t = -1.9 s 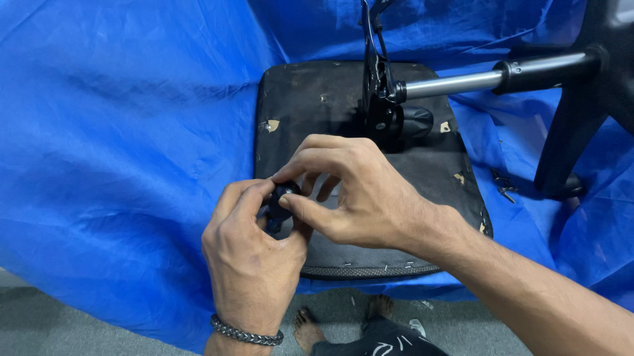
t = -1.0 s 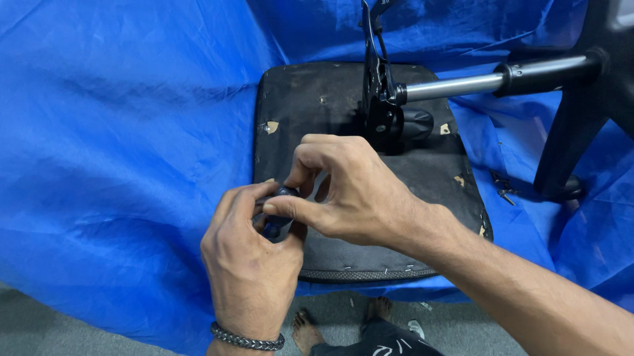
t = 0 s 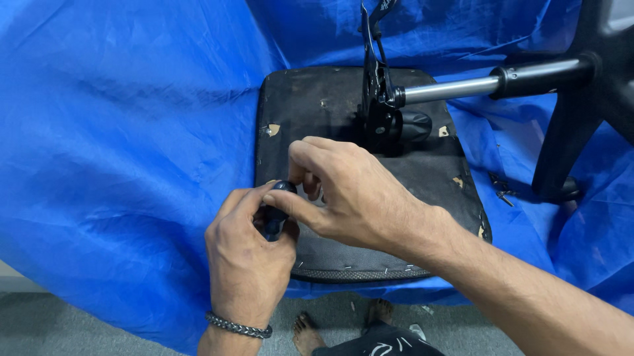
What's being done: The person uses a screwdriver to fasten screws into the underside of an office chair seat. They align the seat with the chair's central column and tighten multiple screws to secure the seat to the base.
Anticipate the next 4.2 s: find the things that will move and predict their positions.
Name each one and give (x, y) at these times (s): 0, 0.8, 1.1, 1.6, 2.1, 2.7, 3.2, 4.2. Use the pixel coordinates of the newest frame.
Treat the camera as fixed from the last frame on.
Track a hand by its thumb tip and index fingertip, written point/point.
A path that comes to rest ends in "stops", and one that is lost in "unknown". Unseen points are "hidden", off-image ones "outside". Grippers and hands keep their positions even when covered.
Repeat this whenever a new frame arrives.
black-handled screwdriver: (276, 208) (279, 210) (279, 205) (277, 197) (277, 194) (280, 193) (285, 190) (277, 199)
left hand: (293, 221)/(278, 186) (287, 224)/(286, 193) (284, 223)/(280, 187) (290, 213)/(282, 186) (290, 212)/(275, 178) (282, 212)/(280, 172) (289, 215)/(291, 176) (283, 223)/(277, 186)
right hand: (275, 204)/(307, 192) (277, 207)/(291, 191) (289, 204)/(284, 184) (279, 201)/(288, 178) (273, 202)/(294, 183) (272, 208)/(304, 187) (274, 216)/(291, 183) (270, 220)/(310, 191)

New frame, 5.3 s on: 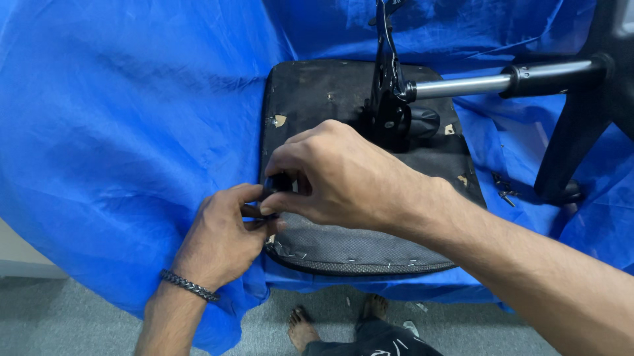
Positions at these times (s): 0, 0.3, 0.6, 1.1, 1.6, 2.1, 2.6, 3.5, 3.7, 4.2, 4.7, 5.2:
black-handled screwdriver: (277, 191) (277, 191) (277, 194) (275, 193) (277, 197) (276, 199) (283, 197) (282, 195) (278, 195) (278, 195) (273, 206) (286, 194)
left hand: (285, 220)/(275, 200) (286, 218)/(277, 205) (287, 217)/(278, 199) (292, 219)/(278, 208) (279, 224)/(278, 203) (264, 240)/(267, 231) (281, 233)/(272, 233) (274, 233)/(272, 229) stops
right hand: (267, 213)/(276, 181) (262, 210)/(301, 180) (287, 207)/(270, 179) (259, 209)/(303, 182) (289, 203)/(278, 182) (276, 213)/(290, 185) (261, 214)/(291, 176) (268, 210)/(294, 182) (266, 216)/(281, 177) (270, 215)/(283, 181) (283, 222)/(256, 188) (265, 207)/(308, 185)

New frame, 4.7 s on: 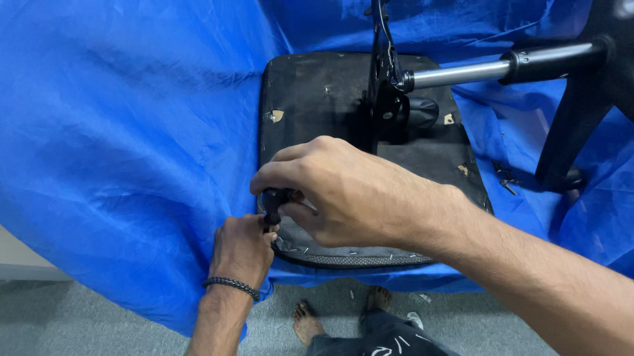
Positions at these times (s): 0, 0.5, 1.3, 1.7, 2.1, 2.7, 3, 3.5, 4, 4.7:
black-handled screwdriver: (272, 205) (284, 192) (279, 196) (276, 220) (286, 202) (275, 212) (273, 208) (271, 201) (281, 198) (276, 203)
left hand: (272, 228)/(274, 228) (271, 229)/(273, 224) (273, 232)/(271, 227) (274, 234)/(270, 231) (275, 233)/(272, 227) (265, 229)/(265, 235) (276, 232)/(276, 229) (300, 246)/(277, 232) (281, 224)/(278, 215) (287, 224)/(275, 222)
right hand: (282, 221)/(253, 187) (263, 207)/(307, 183) (269, 219)/(298, 192) (271, 214)/(294, 186) (298, 209)/(300, 179) (261, 233)/(303, 206) (281, 219)/(290, 180) (287, 211)/(282, 182) (286, 218)/(276, 176) (273, 223)/(304, 195)

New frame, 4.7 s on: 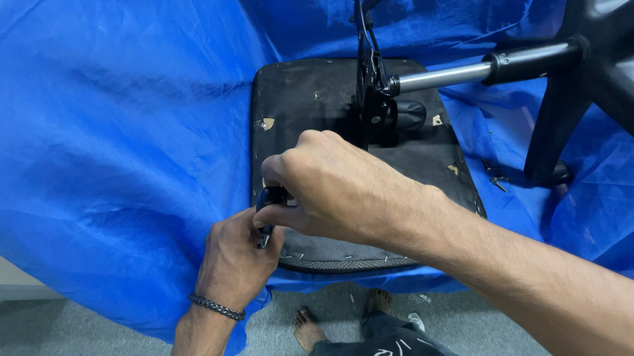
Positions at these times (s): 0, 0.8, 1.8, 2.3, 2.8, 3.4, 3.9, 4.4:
black-handled screwdriver: (267, 208) (268, 209) (382, 183) (411, 182) (407, 195) (423, 126) (417, 131) (438, 127)
left hand: (280, 229)/(268, 227) (287, 226)/(266, 219) (396, 195)/(385, 181) (401, 192)/(397, 173) (411, 206)/(405, 191) (457, 128)/(435, 114) (450, 131)/(431, 121) (466, 136)/(448, 128)
right hand: (263, 228)/(292, 199) (264, 225)/(288, 206) (421, 164)/(414, 166) (485, 177)/(481, 169) (481, 177)/(481, 169) (450, 164)/(447, 162) (447, 166)/(446, 163) (446, 169)/(449, 167)

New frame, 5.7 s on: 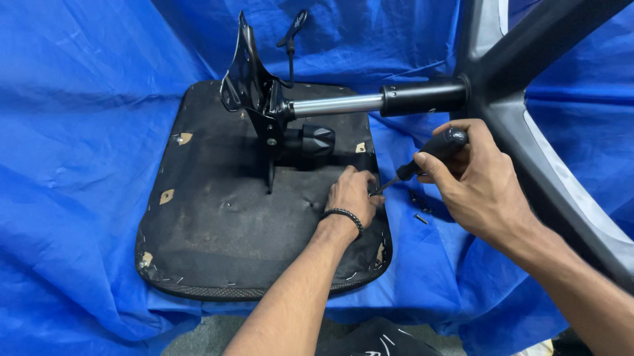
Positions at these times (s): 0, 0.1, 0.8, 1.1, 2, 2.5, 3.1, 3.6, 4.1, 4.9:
black-handled screwdriver: (418, 165) (417, 166) (418, 166) (412, 164) (411, 164) (409, 162) (403, 166) (414, 165) (419, 172) (427, 173)
left hand: (381, 200)/(372, 181) (379, 201)/(371, 185) (367, 193)/(370, 190) (364, 193)/(369, 190) (366, 194)/(370, 191) (366, 196)/(372, 190) (360, 201)/(373, 195) (364, 197)/(373, 198) (368, 195)/(372, 193) (364, 192)/(371, 190)
right hand: (422, 157)/(442, 136) (421, 160)/(441, 140) (424, 166)/(441, 142) (417, 166)/(430, 140) (417, 161)/(431, 140) (413, 167)/(418, 144) (413, 174)/(404, 152) (410, 159)/(440, 141) (419, 178)/(432, 152) (432, 178)/(448, 149)

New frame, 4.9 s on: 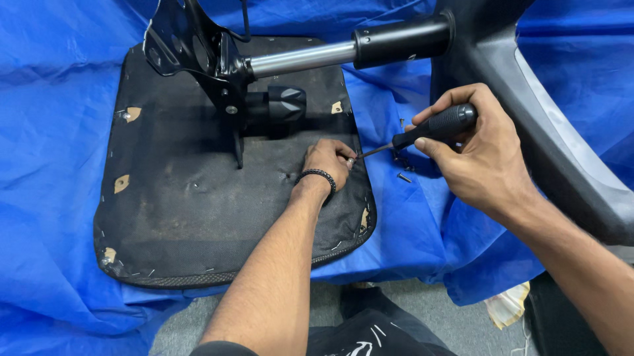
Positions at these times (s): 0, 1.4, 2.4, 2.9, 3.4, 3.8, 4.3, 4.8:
black-handled screwdriver: (416, 135) (379, 116) (386, 121) (387, 122) (386, 111) (384, 122) stops
left hand: (346, 161)/(353, 158) (360, 155)/(357, 151) (367, 146)/(371, 126) (393, 135)/(382, 115) (382, 140)/(371, 107) (388, 144)/(379, 118) (394, 139)/(373, 112) (384, 138)/(378, 116)
right hand: (421, 141)/(438, 106) (368, 103)/(395, 73) (402, 124)/(384, 82) (394, 115)/(434, 96) (404, 110)/(390, 75) (404, 100)/(427, 86) (383, 110)/(408, 85) (410, 110)/(397, 74)

